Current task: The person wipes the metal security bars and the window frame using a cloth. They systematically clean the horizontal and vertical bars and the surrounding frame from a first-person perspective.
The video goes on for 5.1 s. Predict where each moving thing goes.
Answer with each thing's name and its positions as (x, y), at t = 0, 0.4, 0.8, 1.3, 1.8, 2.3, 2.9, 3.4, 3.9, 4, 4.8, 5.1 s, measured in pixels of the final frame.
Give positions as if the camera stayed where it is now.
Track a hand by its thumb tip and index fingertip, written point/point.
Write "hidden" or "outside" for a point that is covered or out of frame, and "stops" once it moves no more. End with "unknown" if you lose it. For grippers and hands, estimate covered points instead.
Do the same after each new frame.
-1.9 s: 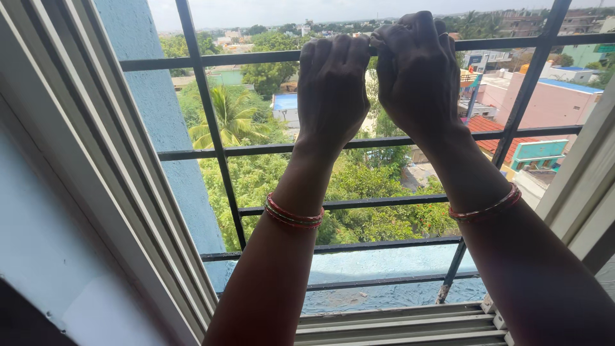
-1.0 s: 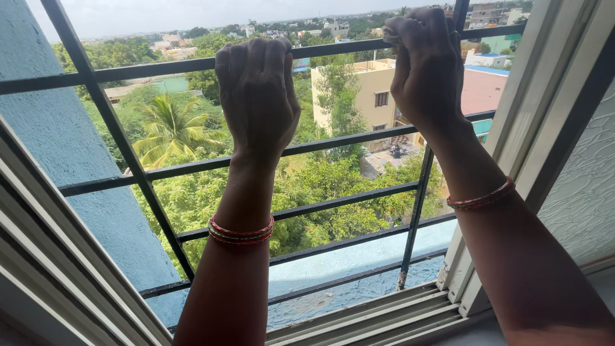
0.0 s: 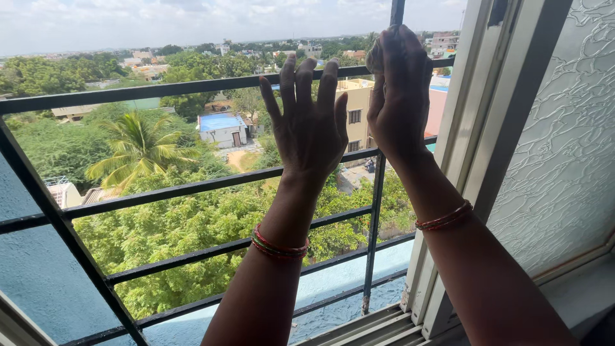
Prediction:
beige cleaning cloth: (375, 58) (369, 134) (390, 159) (403, 158) (405, 154) (371, 147) (350, 138) (253, 157) (312, 161) (317, 153) (206, 166) (172, 175)
left hand: (345, 95)/(330, 62) (366, 136)/(353, 97) (358, 166)/(359, 141) (359, 163)/(359, 144) (355, 168)/(359, 147) (356, 171)/(354, 146) (260, 178)/(247, 163) (224, 184)/(220, 171) (203, 188)/(204, 175) (186, 189)/(188, 178) (165, 195)/(167, 178) (160, 200)/(163, 182)
right hand: (381, 68)/(388, 33) (373, 144)/(377, 113) (392, 165)/(391, 144) (413, 161)/(402, 146) (415, 154)/(404, 139) (370, 160)/(376, 132) (359, 148)/(349, 121) (238, 170)/(246, 165) (309, 155)/(312, 155) (311, 153)/(316, 153) (188, 170)/(198, 168) (172, 185)/(173, 175)

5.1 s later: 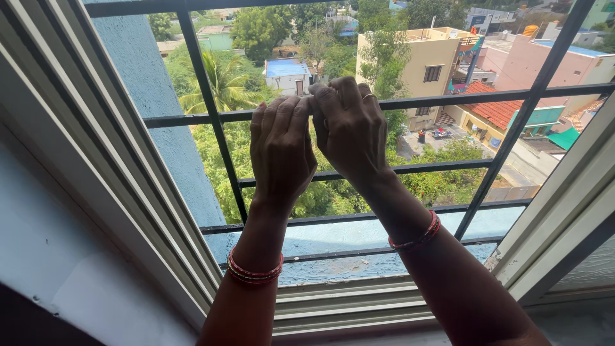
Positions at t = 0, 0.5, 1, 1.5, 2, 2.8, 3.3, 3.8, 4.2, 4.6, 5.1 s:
beige cleaning cloth: (318, 90) (384, 95) (246, 96) (176, 44) (175, 107) (242, 201) (311, 155) (434, 143) (431, 141) (462, 145) (545, 101)
left hand: (304, 115)/(305, 98) (274, 141)/(274, 106) (236, 164)/(200, 122) (225, 173)/(188, 130) (229, 210)/(147, 135) (264, 229)/(189, 159) (347, 216)/(289, 151) (398, 194)/(354, 149) (446, 182)/(409, 142) (451, 175)/(415, 139) (508, 183)/(494, 143)
right hand: (317, 100)/(318, 92) (382, 90)/(382, 88) (251, 105)/(242, 59) (186, 54)/(164, 35) (197, 118)/(173, 103) (250, 210)/(235, 198) (312, 165)/(309, 152) (440, 148)/(438, 138) (439, 158)/(432, 136) (474, 164)/(458, 147) (534, 121)/(554, 88)

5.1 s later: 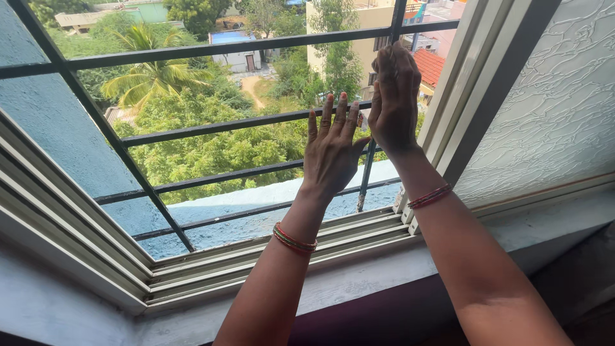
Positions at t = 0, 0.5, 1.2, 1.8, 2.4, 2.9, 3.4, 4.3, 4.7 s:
beige cleaning cloth: (381, 62) (381, 105) (381, 149) (377, 161) (358, 184) (330, 148) (242, 170) (255, 163) (253, 164)
left hand: (368, 139)/(355, 104) (355, 177)/(355, 148) (355, 182)/(360, 152) (358, 184)/(357, 152) (335, 185)/(334, 155) (256, 192)/(249, 162) (234, 200)/(226, 169) (217, 204)/(222, 171) (220, 204)/(221, 173)
right hand: (378, 80)/(382, 48) (365, 174)/(366, 144) (384, 162)/(381, 136) (380, 168)/(374, 147) (362, 188)/(354, 168) (334, 164)/(325, 138) (250, 177)/(234, 164) (249, 180)/(250, 164) (248, 175)/(247, 164)

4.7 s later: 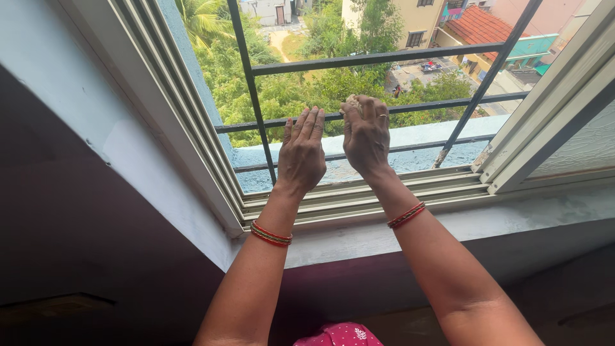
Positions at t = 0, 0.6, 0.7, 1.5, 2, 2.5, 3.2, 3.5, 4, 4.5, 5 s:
beige cleaning cloth: (351, 104) (371, 106) (368, 106) (339, 107) (293, 111) (336, 109) (348, 104) (397, 99) (395, 95) (399, 94) (418, 94)
left hand: (313, 143)/(318, 111) (296, 146)/(297, 117) (286, 148)/(290, 120) (250, 155)/(249, 118) (252, 155)/(249, 118) (250, 155)/(247, 119) (333, 131)/(335, 101) (323, 138)/(331, 104) (327, 137)/(346, 100) (327, 139)/(348, 99) (347, 139)/(358, 101)
right hand: (344, 115)/(344, 104) (367, 117)/(362, 104) (362, 117)/(361, 104) (337, 119)/(332, 106) (289, 126)/(287, 108) (336, 119)/(329, 107) (344, 119)/(342, 102) (396, 110)/(390, 98) (387, 108)/(385, 94) (397, 108)/(390, 94) (403, 112)/(399, 96)

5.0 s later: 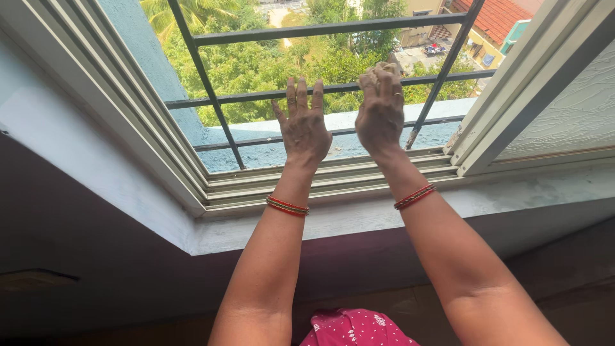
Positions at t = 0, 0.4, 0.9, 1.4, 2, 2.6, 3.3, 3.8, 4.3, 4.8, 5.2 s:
beige cleaning cloth: (381, 73) (396, 77) (346, 81) (413, 73) (365, 121) (332, 130) (339, 130) (332, 133) (363, 126) (250, 140) (246, 147)
left hand: (310, 122)/(319, 81) (312, 124)/(327, 83) (316, 125)/(322, 83) (310, 132)/(324, 85) (277, 169)/(274, 131) (274, 170)/(275, 131) (275, 172)/(273, 133) (273, 172)/(274, 132) (274, 173)/(274, 132) (242, 189)/(226, 156) (240, 191)/(215, 159)
right hand: (367, 93)/(363, 75) (393, 91)/(384, 72) (344, 100)/(337, 76) (405, 94)/(397, 75) (363, 138)/(353, 123) (334, 144)/(320, 131) (340, 142)/(331, 125) (334, 145)/(324, 131) (354, 138)/(356, 121) (259, 153)/(248, 130) (252, 159)/(240, 154)

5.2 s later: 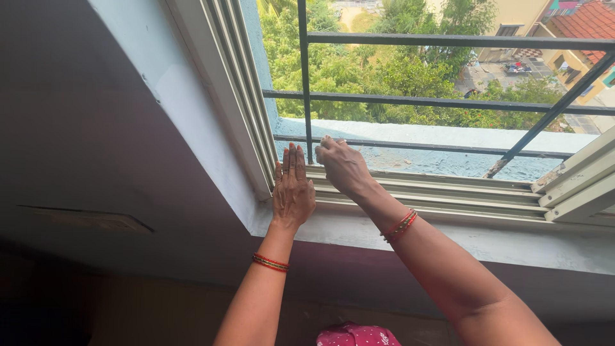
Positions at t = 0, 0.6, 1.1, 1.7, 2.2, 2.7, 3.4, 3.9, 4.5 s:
beige cleaning cloth: (327, 143) (329, 150) (332, 137) (342, 152) (324, 189) (379, 182) (420, 194) (431, 210) (484, 214)
left hand: (310, 184)/(296, 149) (329, 202)/(285, 152) (329, 202)/(281, 150) (332, 204)/(288, 156) (333, 224)/(297, 169) (343, 218)/(305, 166) (369, 228)/(336, 174) (432, 238)/(409, 179) (448, 239)/(414, 182)
right hand: (329, 155)/(318, 149) (313, 173)/(300, 164) (300, 164)/(292, 155) (340, 155)/(334, 140) (307, 195)/(307, 167) (372, 171)/(379, 161) (423, 193)/(417, 180) (431, 196)/(439, 179) (496, 204)/(495, 190)

